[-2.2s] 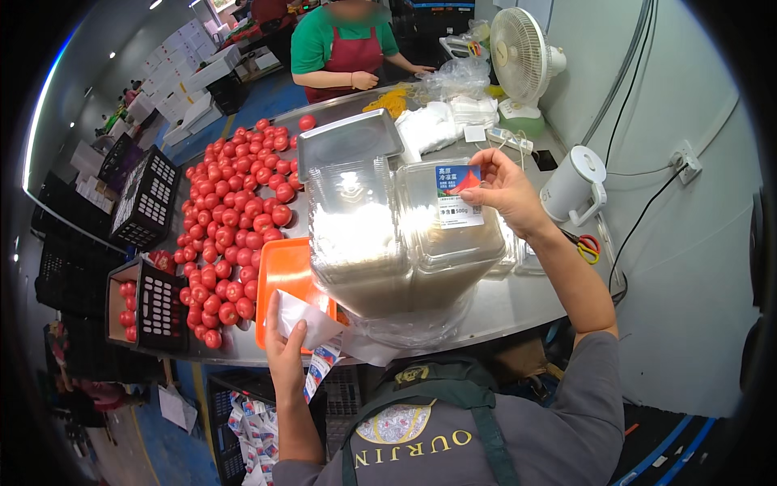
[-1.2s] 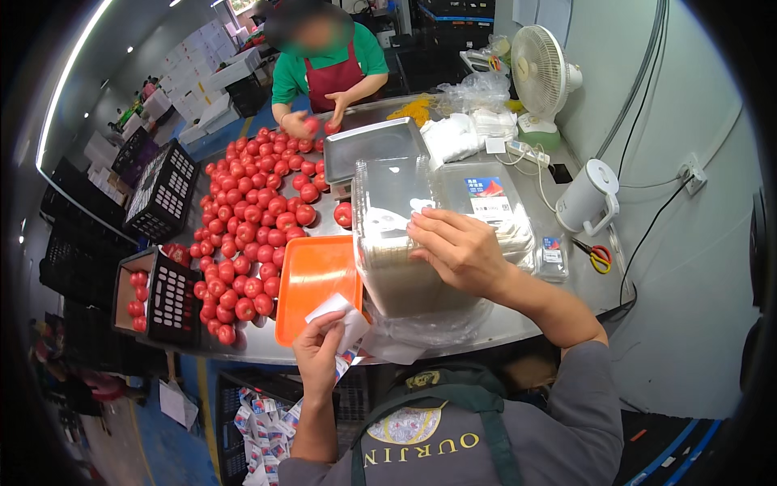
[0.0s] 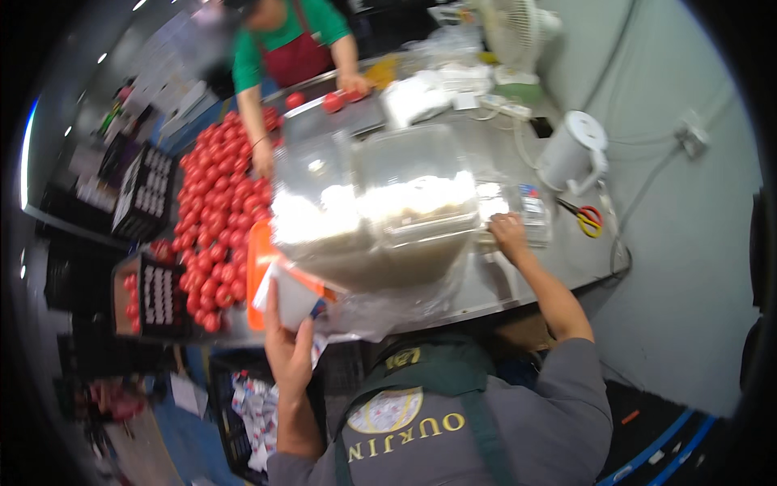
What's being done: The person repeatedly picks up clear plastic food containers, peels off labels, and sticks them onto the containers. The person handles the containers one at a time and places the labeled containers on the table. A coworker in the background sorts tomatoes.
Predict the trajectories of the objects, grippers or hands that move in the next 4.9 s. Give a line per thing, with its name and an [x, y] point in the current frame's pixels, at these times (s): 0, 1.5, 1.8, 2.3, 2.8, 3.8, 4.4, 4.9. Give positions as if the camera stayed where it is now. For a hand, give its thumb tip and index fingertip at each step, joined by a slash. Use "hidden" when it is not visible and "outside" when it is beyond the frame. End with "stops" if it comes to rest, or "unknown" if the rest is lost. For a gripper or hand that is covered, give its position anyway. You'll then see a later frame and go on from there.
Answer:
label backing strip: [291, 299] [284, 299] [293, 292] [291, 296] [296, 297] [290, 295] [289, 299] [310, 303]
blue and white product label: [532, 204] [516, 213] [516, 213] [516, 213] [538, 212] [487, 134] stops
clear plastic clamshell container: [510, 213] [495, 225] [495, 225] [508, 216] [513, 212] [465, 129] stops
blue and white product label: hidden [338, 379] [442, 160] [429, 163] [426, 167] [426, 167] [492, 236] [511, 258]
clear plastic clamshell container: [362, 188] [362, 188] [362, 188] [362, 188] [362, 188] [368, 185] [492, 53] [512, 230]
left hand: [307, 319]/[274, 278] [262, 289]/[273, 268] [275, 288]/[271, 266] [276, 294]/[268, 271] [276, 298]/[273, 276] [282, 298]/[268, 280] [280, 307]/[267, 282] [296, 320]/[295, 308]
right hand: [495, 228]/[493, 227] [360, 371]/[351, 372] [450, 142]/[452, 122] [436, 173]/[443, 128] [504, 248]/[506, 202] [356, 246]/[335, 203] [564, 76]/[550, 65] [537, 215]/[533, 215]

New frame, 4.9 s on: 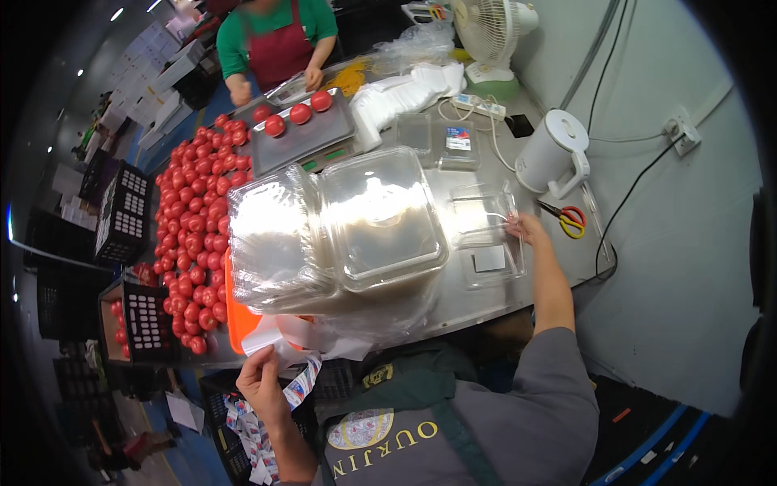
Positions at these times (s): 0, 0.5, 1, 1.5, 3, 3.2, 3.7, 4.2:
label backing strip: [282, 339] [258, 340] [248, 327] [252, 322] [253, 342] [256, 341] [267, 335] [269, 340]
clear plastic clamshell container: [486, 231] [478, 254] stops
blue and white product label: hidden hidden hidden hidden [382, 195] [350, 214] [361, 209] [505, 224]
clear plastic clamshell container: [328, 227] [328, 227] [328, 227] [328, 227] [328, 227] [328, 227] [312, 229] [498, 196]
left hand: [271, 357]/[268, 346] [259, 349]/[234, 311] [254, 340]/[234, 302] [256, 336]/[240, 295] [254, 345]/[226, 311] [254, 344]/[242, 319] [272, 343]/[267, 319] [267, 350]/[250, 327]
right hand: [510, 213]/[507, 214] [311, 359]/[286, 335] [285, 346]/[271, 336] [289, 341]/[277, 331] [392, 191]/[392, 165] [355, 218]/[345, 179] [309, 279]/[300, 275] [536, 159]/[527, 161]

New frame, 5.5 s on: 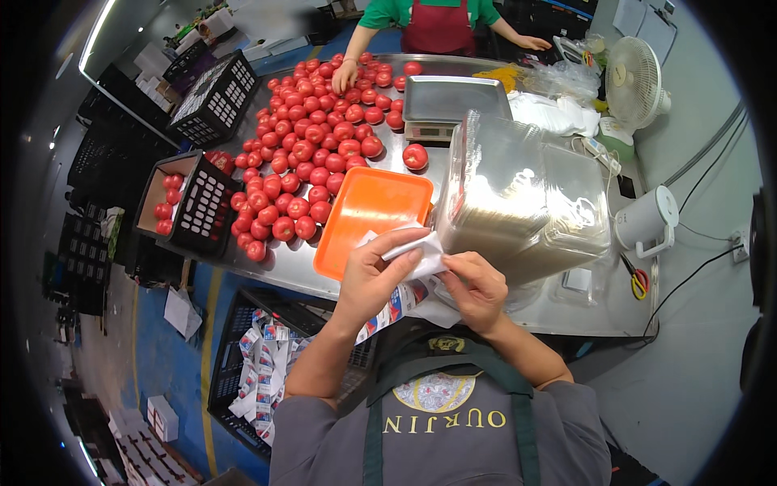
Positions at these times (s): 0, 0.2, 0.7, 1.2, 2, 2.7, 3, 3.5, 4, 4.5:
label backing strip: [413, 253] [409, 244] [419, 247] [423, 234] [410, 259] [410, 277] [409, 275] [430, 278] [444, 278] [447, 284]
blue and white product label: hidden hidden hidden hidden [600, 186] [575, 185] [587, 179] [587, 179] [599, 265] [574, 277]
clear plastic clamshell container: [537, 180] [537, 180] [537, 180] [537, 180] [537, 180] [537, 180] [537, 180] [542, 179] [606, 229] [582, 255]
left hand: [418, 257]/[413, 217] [412, 243]/[409, 206] [409, 226]/[418, 206] [430, 239]/[438, 212] [411, 252]/[409, 216] [412, 275]/[418, 254] [415, 276]/[423, 259] [437, 282]/[448, 270] [432, 286]/[436, 270] [438, 293]/[439, 280]
right hand: [444, 273]/[444, 257] [438, 270]/[436, 253] [446, 295]/[441, 292] [450, 271]/[454, 250] [618, 180]/[618, 175] [576, 187]/[585, 168] [522, 213]/[529, 172] [521, 214]/[525, 209] [636, 215]/[629, 218] [590, 232]/[599, 221]

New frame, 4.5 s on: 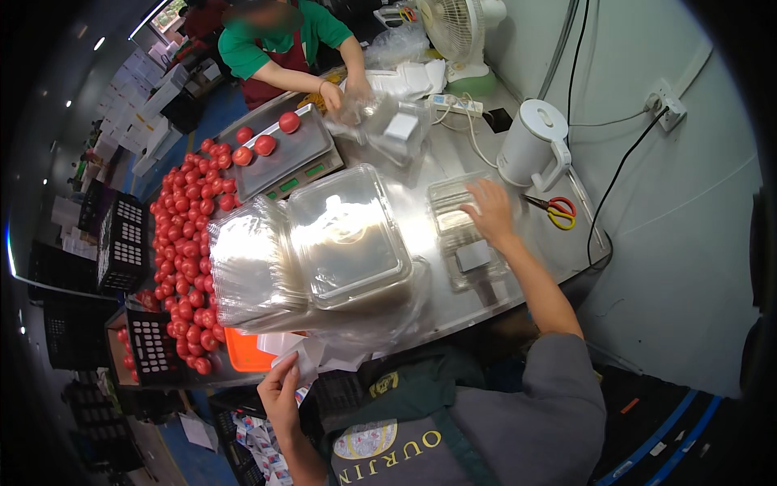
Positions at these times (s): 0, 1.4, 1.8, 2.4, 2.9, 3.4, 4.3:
label backing strip: [301, 356] [277, 364] [238, 350] [229, 343] [224, 342] [262, 355] [264, 369]
blue and white product label: [474, 255] [383, 141] hidden hidden hidden hidden hidden
clear plastic clamshell container: [467, 231] [360, 129] [268, 183] [268, 183] hidden hidden hidden
blue and white product label: hidden hidden hidden hidden [314, 395] [352, 211] [327, 222]
left hand: [294, 369]/[293, 355] [287, 382]/[279, 360] [241, 361]/[232, 324] [222, 354]/[221, 324] [226, 344]/[208, 310] [271, 365]/[261, 335] [268, 367]/[268, 353]
right hand: [464, 203]/[470, 184] [371, 113]/[363, 101] [293, 367]/[269, 345] [259, 361]/[252, 357] [344, 343]/[339, 357] [364, 183]/[363, 171] [289, 300]/[275, 279]

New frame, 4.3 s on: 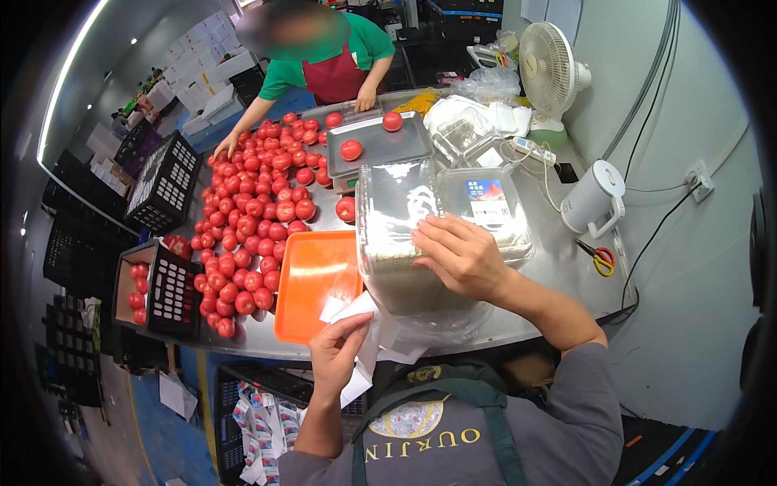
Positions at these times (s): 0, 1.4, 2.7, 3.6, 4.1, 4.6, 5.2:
label backing strip: [358, 330] [342, 316] [331, 318] [335, 321] [338, 324] [354, 324] [362, 324]
clear plastic clamshell container: [441, 211] [532, 264] stops
blue and white product label: hidden [352, 339] [342, 367] [489, 207] [491, 206] [494, 206] [576, 229]
clear plastic clamshell container: hidden [441, 217] [441, 217] [441, 217] [441, 217] [446, 216] [567, 213]
left hand: [364, 329]/[368, 314] [349, 318]/[319, 279] [328, 316]/[301, 273] [337, 330]/[308, 295] [337, 335]/[335, 324] [362, 333]/[364, 322] [359, 341]/[352, 327]
right hand: [422, 261]/[421, 236] [418, 343]/[409, 321] [377, 380]/[369, 381] [494, 189]/[495, 182] [450, 240]/[447, 198] [427, 266]/[426, 251] [545, 207]/[545, 206]

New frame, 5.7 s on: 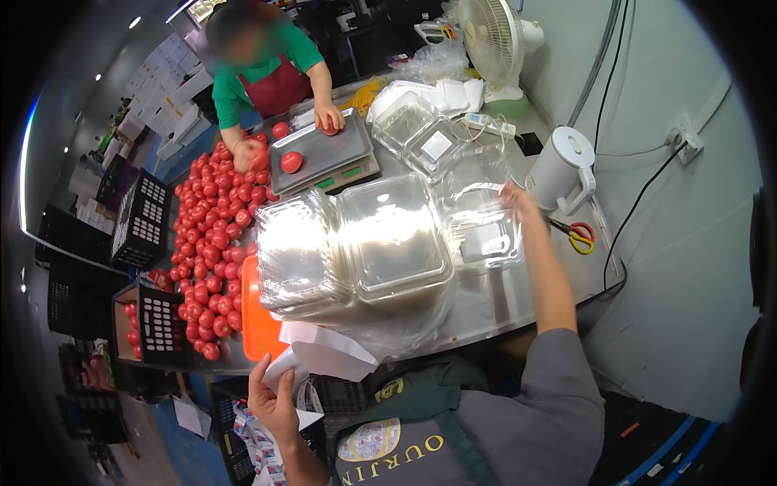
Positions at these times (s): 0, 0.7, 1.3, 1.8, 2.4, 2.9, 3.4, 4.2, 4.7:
label backing strip: [301, 355] [278, 347] [244, 350] [252, 350] [267, 347] [272, 349] [273, 350] [288, 354] [288, 355]
clear plastic clamshell container: [481, 213] [452, 276] [452, 276] [452, 276] [452, 276] [452, 276] [452, 276] hidden hidden
blue and white product label: hidden hidden hidden [258, 392] [402, 213] [392, 217] [377, 229] [511, 227] [484, 243]
clear plastic clamshell container: [342, 243] [342, 243] [342, 243] [342, 243] [342, 243] [342, 243] [335, 247] [502, 190] [479, 216]
left hand: [289, 373]/[267, 355] [278, 358]/[252, 324] [243, 359]/[240, 337] [226, 341]/[233, 319] [275, 359]/[263, 332] [279, 362]/[267, 337] [287, 367]/[282, 352] [283, 362]/[280, 350] [293, 366]/[268, 343]
right hand: [507, 183]/[501, 188] [507, 178]/[505, 166] [275, 359]/[265, 350] [287, 403]/[282, 400] [410, 184]/[413, 178] [401, 219]/[404, 188] [328, 301]/[312, 267] [532, 158]/[527, 161] [517, 163]/[517, 165]

